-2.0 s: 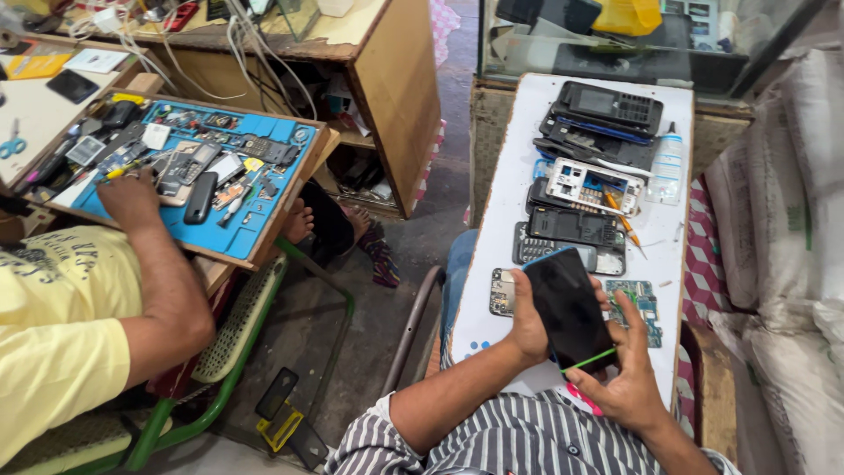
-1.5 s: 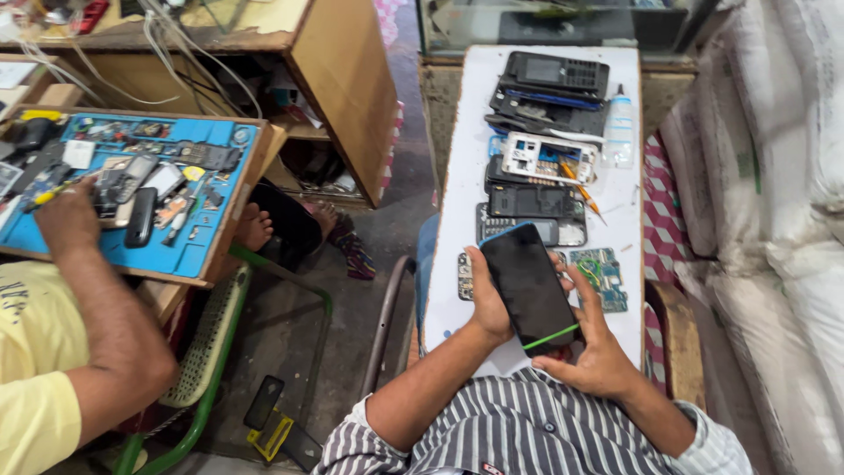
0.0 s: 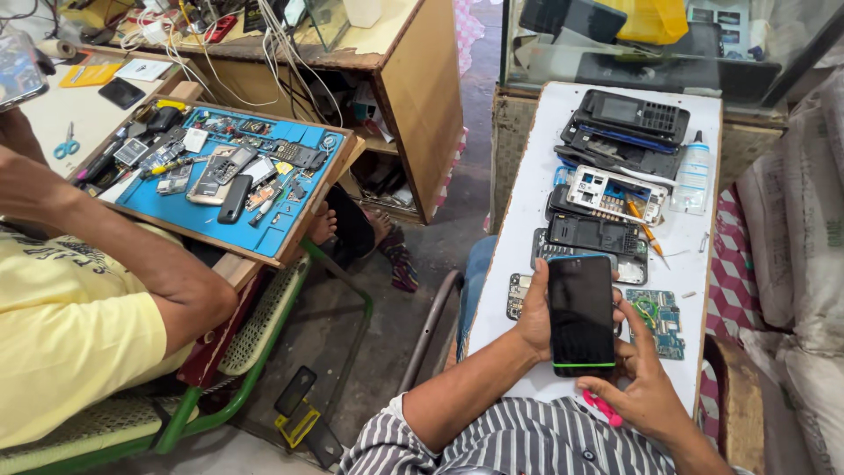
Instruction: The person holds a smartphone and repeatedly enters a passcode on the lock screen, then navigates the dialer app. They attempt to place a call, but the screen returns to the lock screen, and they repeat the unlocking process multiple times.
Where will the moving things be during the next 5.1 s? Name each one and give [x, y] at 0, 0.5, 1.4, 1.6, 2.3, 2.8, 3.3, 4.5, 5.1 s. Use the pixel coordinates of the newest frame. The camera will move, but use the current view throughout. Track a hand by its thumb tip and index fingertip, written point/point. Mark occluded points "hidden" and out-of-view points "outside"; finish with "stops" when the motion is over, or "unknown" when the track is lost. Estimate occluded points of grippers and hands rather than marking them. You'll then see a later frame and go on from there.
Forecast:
right hand: [583, 383]/[624, 301] [584, 383]/[625, 299] [618, 371]/[627, 319] [616, 369]/[625, 318] [594, 381]/[628, 305] [600, 380]/[628, 305] [595, 379]/[625, 306] [575, 386]/[599, 319] [577, 390]/[595, 329]

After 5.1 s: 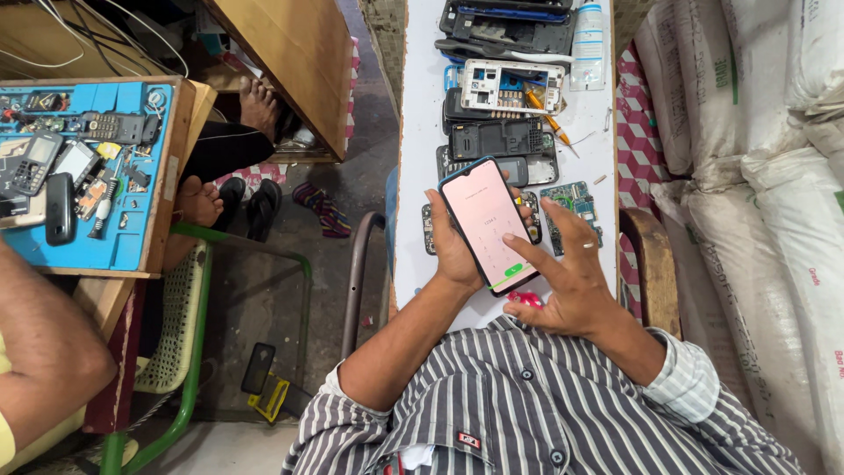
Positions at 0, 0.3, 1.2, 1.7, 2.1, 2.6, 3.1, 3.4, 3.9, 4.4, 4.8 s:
black smartphone with green band: [491, 226] [490, 227] [487, 225] [484, 226] [482, 224] [486, 224] [473, 225] [491, 224] [504, 226] [512, 234] [513, 237]
left hand: [423, 192]/[501, 173] [421, 192]/[499, 174] [416, 189]/[494, 170] [415, 191]/[490, 171] [415, 189]/[495, 180] [417, 180]/[505, 187] [402, 187]/[488, 183] [421, 185]/[502, 179] [437, 183]/[513, 179] [454, 187]/[528, 183] [462, 189]/[532, 184]
right hand: [503, 308]/[508, 241] [500, 321]/[496, 258] [516, 303]/[523, 250] [535, 275]/[529, 264] [529, 274]/[528, 265] [583, 331]/[595, 308] [616, 356]/[634, 304] [613, 349]/[630, 279] [593, 322]/[616, 223] [516, 256]/[529, 169] [513, 266]/[527, 178]

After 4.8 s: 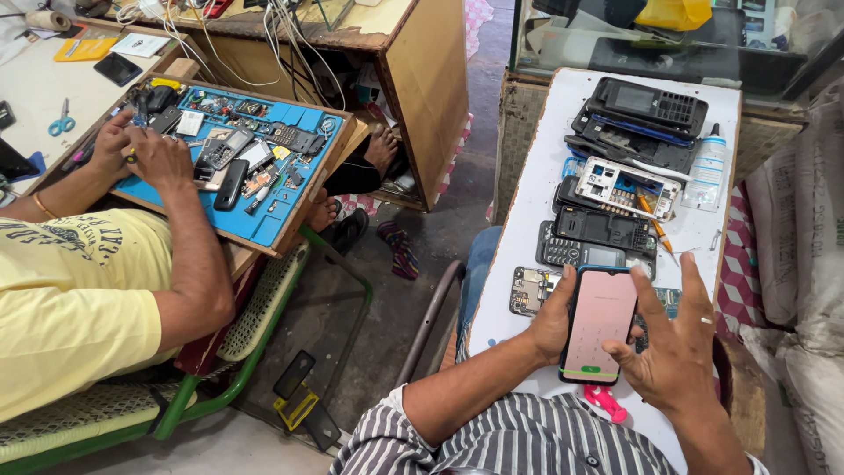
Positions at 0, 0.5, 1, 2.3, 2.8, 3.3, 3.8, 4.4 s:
black smartphone with green band: [599, 325] [595, 319] [591, 313] [580, 305] [577, 304] [578, 302] [577, 306] [582, 309]
left hand: [562, 265]/[629, 282] [550, 258]/[627, 275] [538, 253]/[624, 271] [528, 248]/[605, 257] stops
right hand: [603, 347]/[637, 272] [606, 381]/[618, 323] [607, 373]/[621, 319] [616, 379]/[604, 368] [637, 367]/[623, 363] [621, 372]/[619, 363] [583, 388]/[588, 359] [599, 378]/[607, 346]

